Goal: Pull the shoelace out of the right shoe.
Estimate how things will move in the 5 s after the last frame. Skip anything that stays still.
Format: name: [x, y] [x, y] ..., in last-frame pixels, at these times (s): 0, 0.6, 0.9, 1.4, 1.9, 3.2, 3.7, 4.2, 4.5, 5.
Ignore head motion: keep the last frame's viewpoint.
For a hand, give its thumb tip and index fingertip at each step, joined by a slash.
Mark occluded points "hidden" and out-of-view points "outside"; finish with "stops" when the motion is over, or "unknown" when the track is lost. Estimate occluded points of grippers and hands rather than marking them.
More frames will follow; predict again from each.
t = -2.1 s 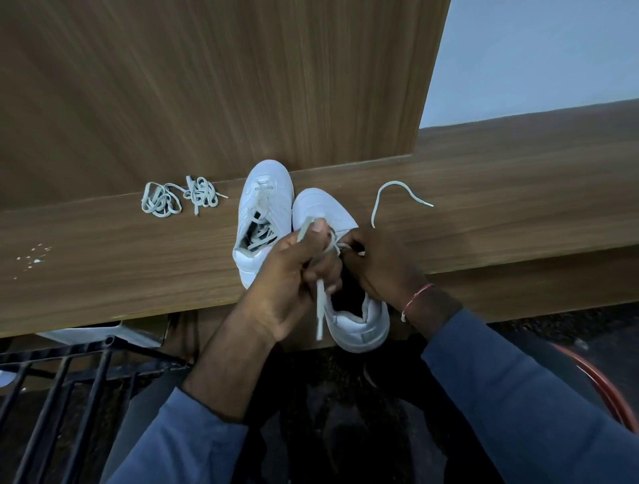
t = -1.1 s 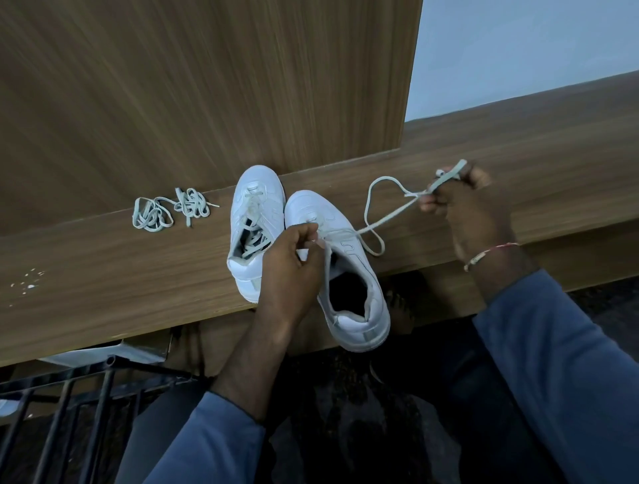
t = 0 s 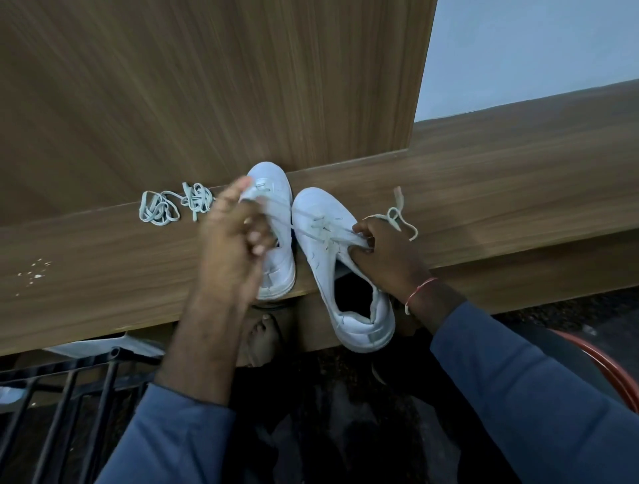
white sneaker: [339, 267] [331, 269] [337, 268] [336, 268] [342, 273] [341, 287] stops
white shoelace: [324, 234] [313, 241] [289, 244] [311, 242] [311, 242] [332, 254] [328, 255] [326, 249] [329, 257] [327, 252]
left hand: [263, 207]/[252, 186] [306, 233]/[310, 221] [232, 222]/[222, 205] [322, 269]/[318, 257] [312, 263]/[310, 277] [320, 272]/[328, 258] [316, 271]/[327, 260] [312, 271]/[321, 265] [315, 271]/[323, 261] [320, 270]/[326, 261]
right hand: [354, 246]/[352, 226] [340, 242]/[312, 210] [328, 238]/[336, 221] [345, 257]/[351, 245] [360, 256]/[373, 262] [347, 249]/[331, 246] [333, 255]/[335, 261] [346, 218]/[337, 233] [334, 256]/[342, 263] [331, 251]/[328, 255]

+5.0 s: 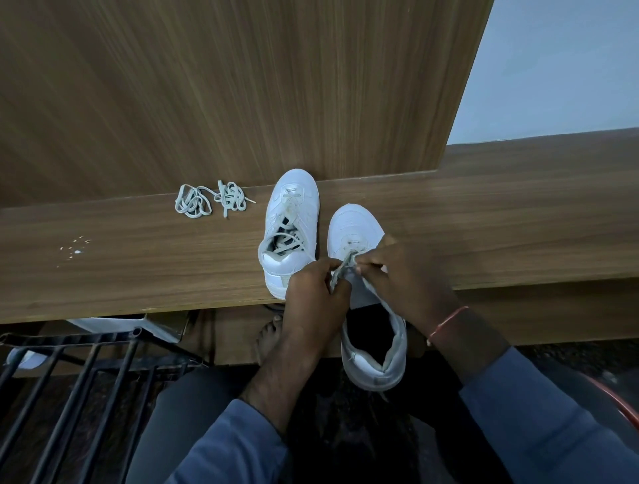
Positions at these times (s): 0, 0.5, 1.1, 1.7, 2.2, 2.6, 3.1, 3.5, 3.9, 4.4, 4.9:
white shoelace: [353, 259] [370, 263] [388, 258] [390, 256] [350, 255] [350, 255] [368, 256] [366, 259] [350, 246] [354, 240] [361, 266]
left hand: [342, 277]/[349, 269] [342, 278]/[348, 266] [340, 279]/[350, 269] [342, 278]/[356, 275] [342, 268]/[349, 276] [346, 278]/[359, 259] [366, 261]/[362, 259] [361, 262]/[369, 246] [343, 253]/[352, 229] [329, 229]/[340, 230] [360, 267]/[370, 258]
right hand: [355, 260]/[351, 264] [391, 217]/[387, 224] [414, 210]/[408, 218] [420, 203]/[414, 216] [368, 272]/[375, 233] [394, 270]/[384, 251] [383, 266]/[378, 270] [382, 264]/[374, 263] [383, 264]/[370, 262] [383, 266]/[385, 280] [376, 266]/[368, 270]

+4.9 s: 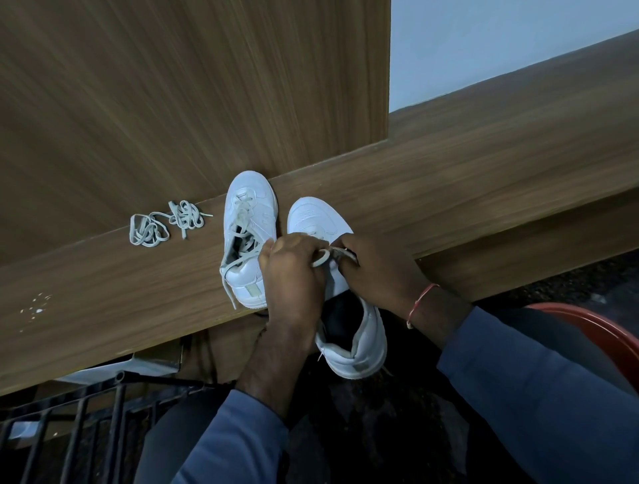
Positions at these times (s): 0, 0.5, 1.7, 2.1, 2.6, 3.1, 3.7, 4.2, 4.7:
white sneaker: [336, 285] [337, 286] [334, 285] [334, 286] [331, 285] [321, 288] [331, 285] stops
white shoelace: [323, 256] [322, 254] [291, 237] [287, 249] [300, 253] [301, 253] [346, 216] [351, 194] [392, 204]
left hand: [321, 258]/[329, 247] [328, 251]/[324, 245] [276, 233]/[280, 229] [272, 275]/[277, 257] [309, 268]/[306, 280] [303, 266]/[307, 282] [297, 268]/[308, 254] [301, 271]/[306, 245] [300, 269]/[302, 247]
right hand: [337, 253]/[331, 259] [337, 252]/[331, 258] [341, 254]/[337, 261] [342, 255]/[342, 263] [332, 261]/[330, 257] [325, 266]/[311, 250] [386, 183]/[393, 191] [354, 194]/[340, 186] [438, 146]/[429, 134]

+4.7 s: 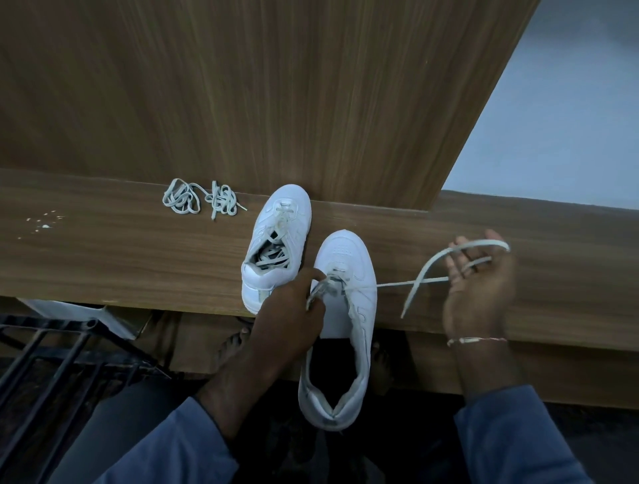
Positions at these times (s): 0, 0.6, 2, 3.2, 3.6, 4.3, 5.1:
white shoelace: [424, 274] [341, 287] [360, 291] [362, 260] [378, 255] [359, 281] [379, 274]
left hand: [317, 296]/[327, 277] [322, 304]/[318, 285] [319, 308]/[327, 271] stops
right hand: [487, 242]/[481, 228] [351, 287]/[348, 292] [369, 260]/[368, 268] [381, 249]/[379, 254] [394, 239]/[394, 248] [359, 288]/[357, 281] [407, 248]/[408, 247]

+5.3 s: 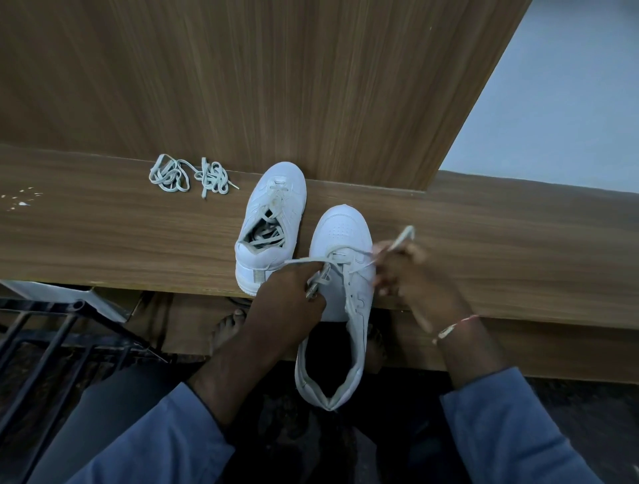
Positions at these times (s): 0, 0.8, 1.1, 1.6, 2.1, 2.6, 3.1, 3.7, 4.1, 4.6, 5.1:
white shoelace: [364, 257] [370, 236] [370, 236] [370, 236] [370, 236] [334, 259] [359, 253] [336, 252] [355, 252] [373, 261] [359, 243]
left hand: [315, 294]/[327, 277] [318, 293]/[322, 270] [317, 285]/[310, 283] [344, 285]/[319, 307] [320, 287]/[320, 273] [324, 282]/[333, 258] [316, 292]/[336, 243] [319, 292]/[335, 242] [317, 287]/[333, 242] [319, 287]/[333, 242] [321, 289]/[339, 244]
right hand: [374, 252]/[375, 254] [349, 257]/[369, 228] [340, 292]/[346, 238] [350, 274]/[345, 242] [346, 275]/[335, 243] [340, 262]/[329, 254] [364, 259]/[353, 236] [331, 263]/[331, 271] [374, 249]/[367, 239] [401, 224]/[395, 228] [339, 252]/[341, 260]

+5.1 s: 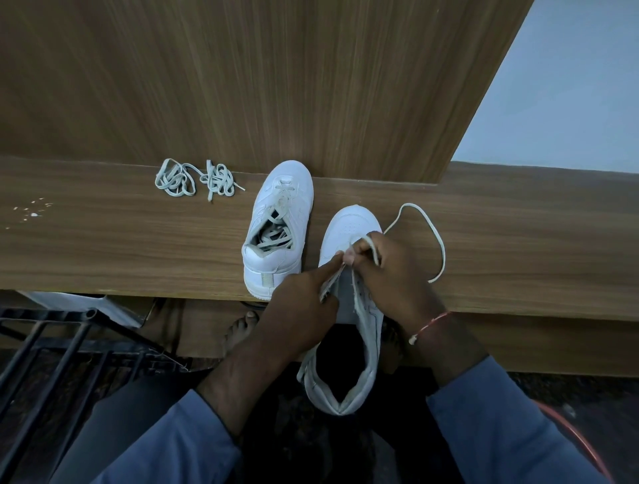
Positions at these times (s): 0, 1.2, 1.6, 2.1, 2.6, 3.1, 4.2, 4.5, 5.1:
white sneaker: [346, 306] [348, 307] [348, 309] [350, 308] [352, 307] [342, 289] [350, 274] [347, 290] [350, 293]
white shoelace: [369, 245] hidden hidden [411, 266] [399, 246] [402, 246] [396, 259] stops
left hand: [331, 291]/[348, 243] [334, 296]/[349, 249] [335, 300]/[350, 247] [323, 285]/[344, 260] [321, 286]/[340, 254] [313, 254]/[312, 237] [387, 271]/[388, 297] [345, 255]/[353, 261] [358, 259]/[364, 268]

